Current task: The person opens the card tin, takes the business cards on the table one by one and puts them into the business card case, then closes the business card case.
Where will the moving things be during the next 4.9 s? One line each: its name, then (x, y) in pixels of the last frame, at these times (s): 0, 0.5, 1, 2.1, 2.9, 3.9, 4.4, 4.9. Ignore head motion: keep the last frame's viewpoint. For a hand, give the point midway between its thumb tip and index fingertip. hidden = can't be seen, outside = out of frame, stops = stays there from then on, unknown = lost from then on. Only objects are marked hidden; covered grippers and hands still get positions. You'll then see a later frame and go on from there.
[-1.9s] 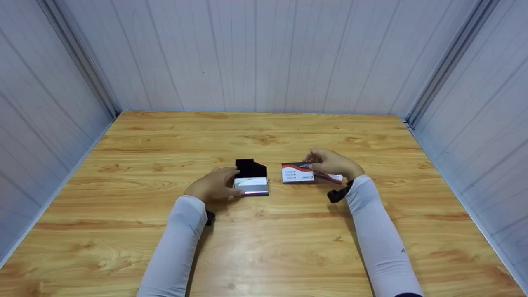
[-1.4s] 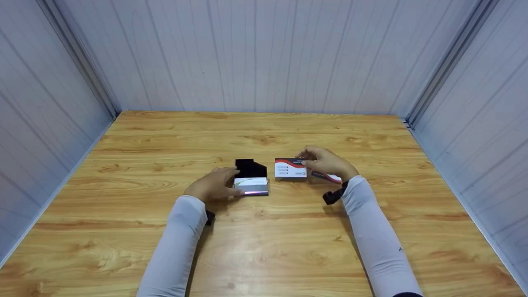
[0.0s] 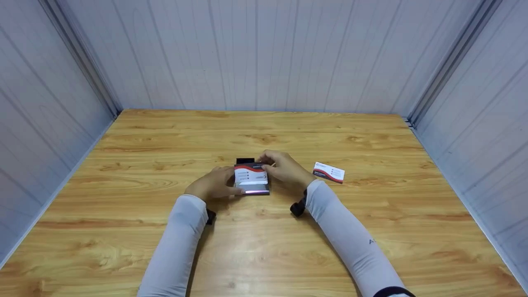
right hand: (256, 164) (258, 170) (257, 177) (265, 175) (311, 162) (329, 174) (328, 172) (328, 165)

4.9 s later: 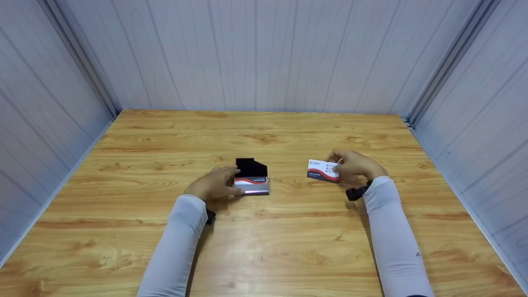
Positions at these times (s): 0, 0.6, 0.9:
white business card with red stripe: (323, 171) (315, 168) (307, 165)
right hand: (327, 165) (319, 161) (311, 159)

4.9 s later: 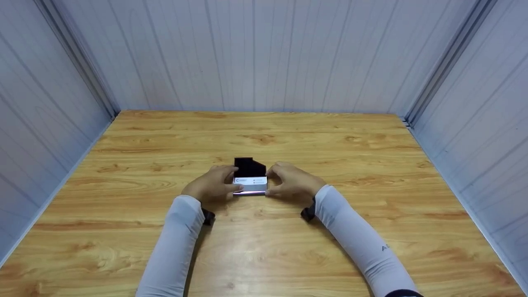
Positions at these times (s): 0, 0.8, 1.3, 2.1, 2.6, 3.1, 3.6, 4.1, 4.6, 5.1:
dark gray and silver business card case: (250, 183) (250, 183) (250, 183) (251, 184) (252, 184) (251, 185) (250, 184) (252, 185) (261, 187) (270, 189)
left hand: (238, 174) (236, 162) (238, 161) (239, 173) (239, 188) (239, 190) (237, 185) (237, 185) (246, 186) (256, 189)
right hand: (264, 183) (264, 184) (264, 183) (262, 175) (262, 176) (263, 180) (260, 183) (261, 183) (271, 185) (281, 187)

